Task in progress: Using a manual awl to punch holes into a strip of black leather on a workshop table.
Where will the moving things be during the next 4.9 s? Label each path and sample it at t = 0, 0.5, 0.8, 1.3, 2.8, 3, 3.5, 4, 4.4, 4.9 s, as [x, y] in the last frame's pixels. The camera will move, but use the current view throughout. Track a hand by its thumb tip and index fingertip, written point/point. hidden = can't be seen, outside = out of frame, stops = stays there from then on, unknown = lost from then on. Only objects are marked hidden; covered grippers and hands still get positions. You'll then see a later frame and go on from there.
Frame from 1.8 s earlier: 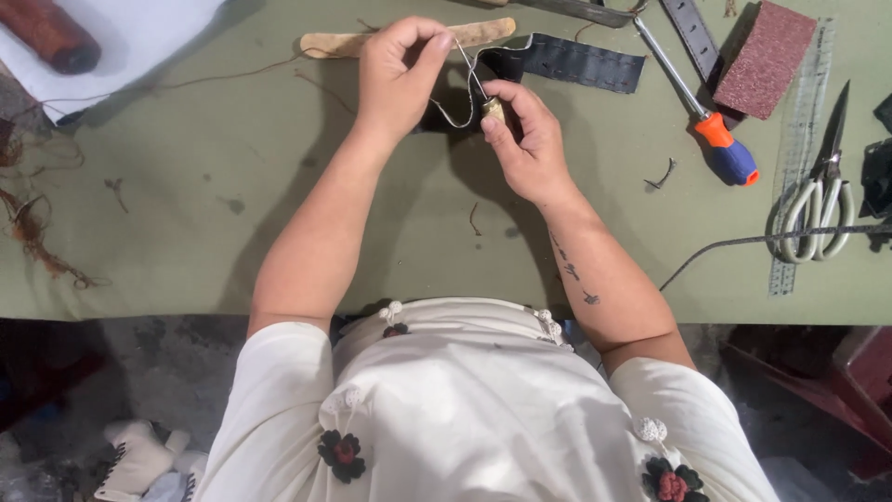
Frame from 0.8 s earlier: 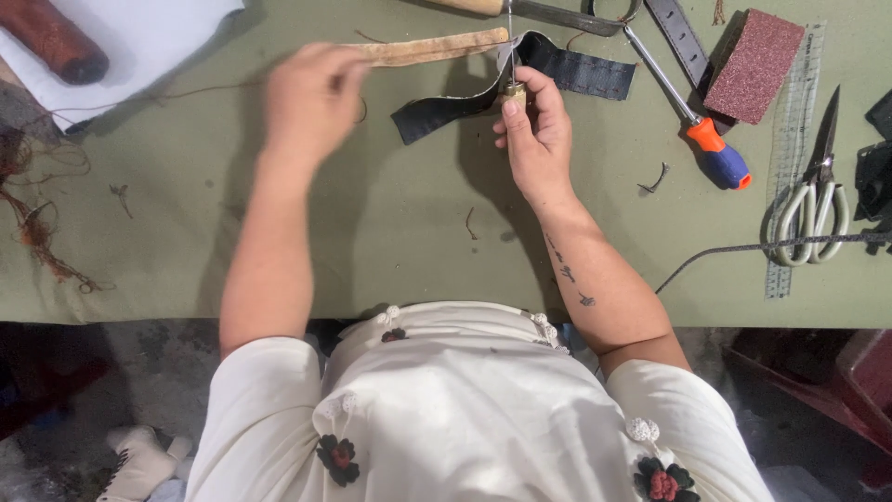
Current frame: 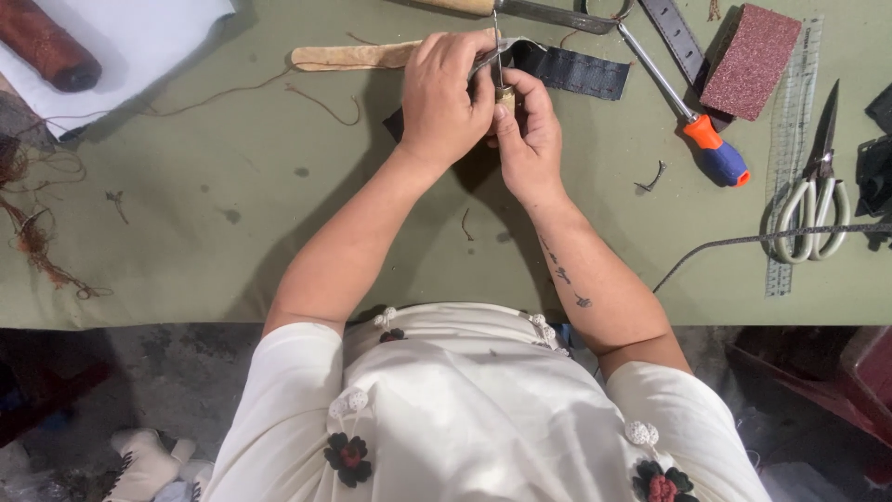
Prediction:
wooden-handled awl: [503, 95] [494, 109] [497, 107] [490, 107] [491, 124] [492, 125] [491, 124] [517, 106] [633, 80] [655, 87]
black leather strip: [524, 56] [513, 61] [517, 60] [519, 60] [499, 57] [497, 53] [498, 58] [503, 62] [512, 51] outside
long brown thread: [223, 91] [223, 91] [223, 91] [223, 91] [223, 91] [223, 91] [223, 91] [248, 89] [502, 44] [512, 33]
left hand: [476, 70]/[490, 49] [453, 84]/[472, 66] [480, 70]/[480, 67] [468, 54]/[468, 60] [456, 47]/[456, 59] [456, 47]/[456, 60] [461, 51]/[459, 64] [466, 57]/[466, 68] [445, 43]/[445, 58] outside
right hand: [498, 105]/[501, 78] [485, 116]/[493, 97] [488, 114]/[493, 89] [482, 112]/[481, 83] [481, 131]/[479, 94] [481, 131]/[478, 96] [479, 130]/[478, 101] [506, 110]/[511, 76] [648, 57]/[649, 25] [690, 47]/[698, 19]

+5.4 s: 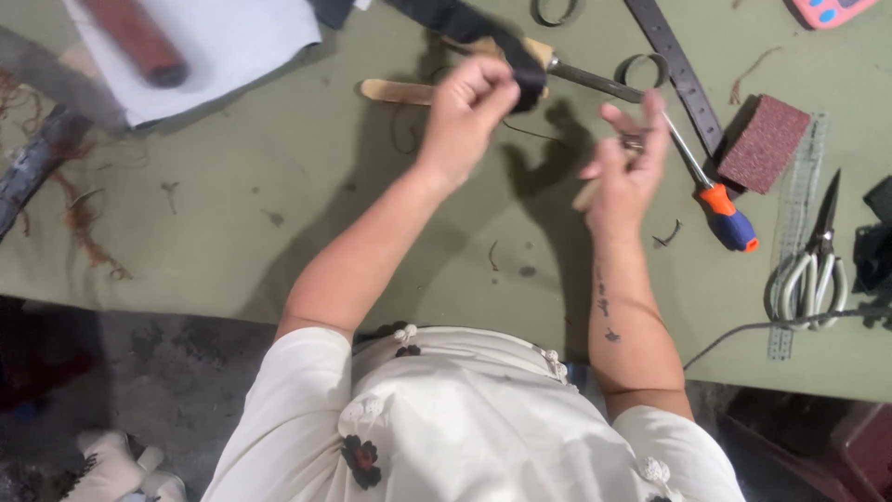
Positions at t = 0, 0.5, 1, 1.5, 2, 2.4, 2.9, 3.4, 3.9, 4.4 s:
wooden-handled awl: [613, 165] [571, 165] [561, 175] [562, 180] [573, 174] [588, 175] [608, 198] [614, 175] [580, 149] [518, 173]
black leather strip: [481, 35] [530, 129] [529, 129] [515, 97] [466, 86] [507, 111] [519, 114] [531, 135] [519, 110] [506, 113]
left hand: [514, 87]/[510, 85] [513, 86]/[518, 87] [506, 91]/[505, 50] [486, 109]/[517, 91] [380, 56]/[399, 22] [524, 153]/[547, 126] [515, 118]/[527, 107] [510, 142]/[531, 135] [503, 127]/[502, 130] [483, 114]/[496, 121]
right hand: [606, 142]/[653, 97] [542, 159]/[553, 134] [530, 174]/[542, 137] [524, 173]/[529, 165] [543, 163]/[549, 146] [580, 145]/[582, 131] [630, 152]/[616, 93] [630, 125]/[642, 99] [562, 150]/[594, 104] [510, 180]/[513, 140]

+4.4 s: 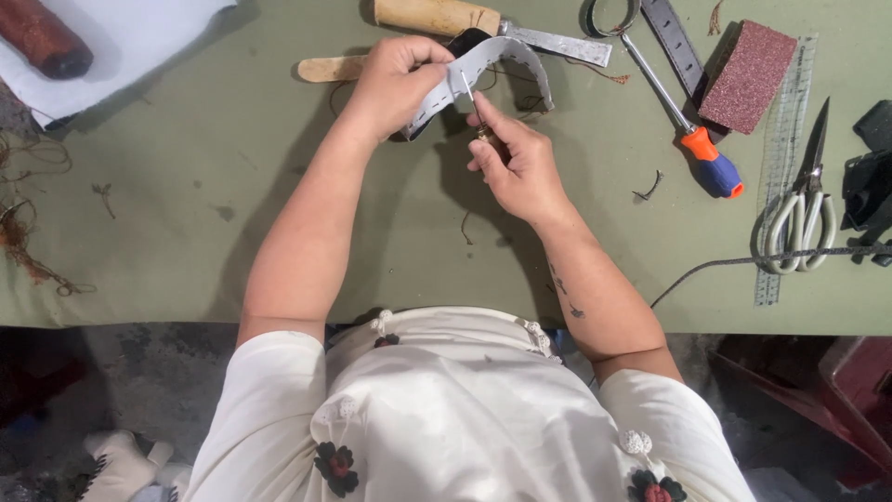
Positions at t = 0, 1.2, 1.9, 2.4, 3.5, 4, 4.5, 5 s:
wooden-handled awl: [486, 135] [487, 137] [485, 133] [494, 135] [527, 100] [554, 93] [537, 97] [532, 94]
black leather strip: [467, 67] [479, 56] [492, 50] [491, 45] [503, 60] [456, 22] [457, 78] [541, 39]
left hand: [441, 70]/[457, 78] [459, 67]/[454, 83] [462, 67]/[465, 80] [474, 68]/[478, 78] [467, 86]/[472, 71] [289, 4]/outside [295, 36]/outside [515, 74]/[518, 44]
right hand: [478, 143]/[476, 98] [477, 145]/[476, 103] [477, 141]/[477, 100] [484, 138]/[482, 91] [523, 106]/[532, 65] [541, 98]/[563, 58] [524, 102]/[541, 61] [526, 107]/[537, 67]

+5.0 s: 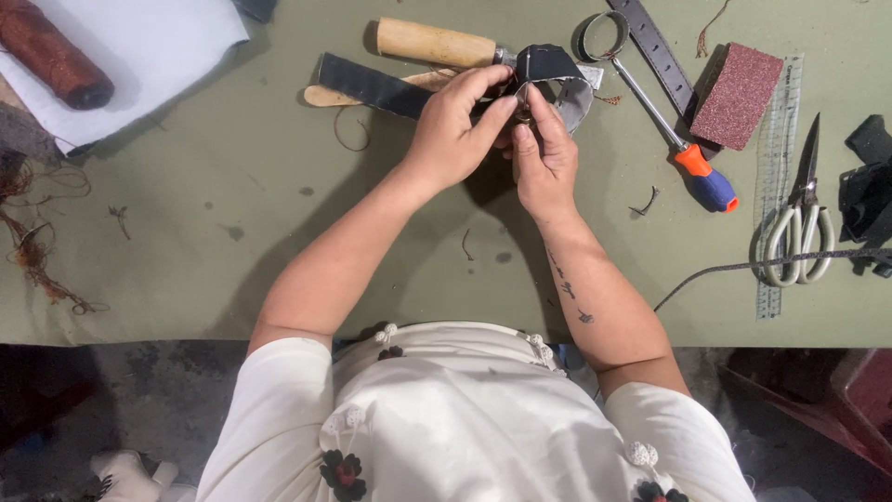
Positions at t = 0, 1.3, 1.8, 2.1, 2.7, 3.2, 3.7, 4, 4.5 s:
wooden-handled awl: [525, 117] [497, 128] [495, 129] [515, 118] stops
black leather strip: [532, 67] [517, 84] [532, 81] [530, 73] [528, 72] [524, 78] [523, 80] [527, 90] [527, 96]
long brown thread: hidden hidden hidden hidden [634, 42] [583, 65] [552, 68] [552, 72] [558, 71]
right hand: [521, 130]/[530, 93] [496, 137]/[496, 103] [494, 139]/[495, 102] [509, 126]/[513, 89] [509, 127]/[505, 99] [505, 129]/[503, 106] [503, 133]/[498, 111] [508, 132]/[502, 109] [506, 131]/[505, 100]

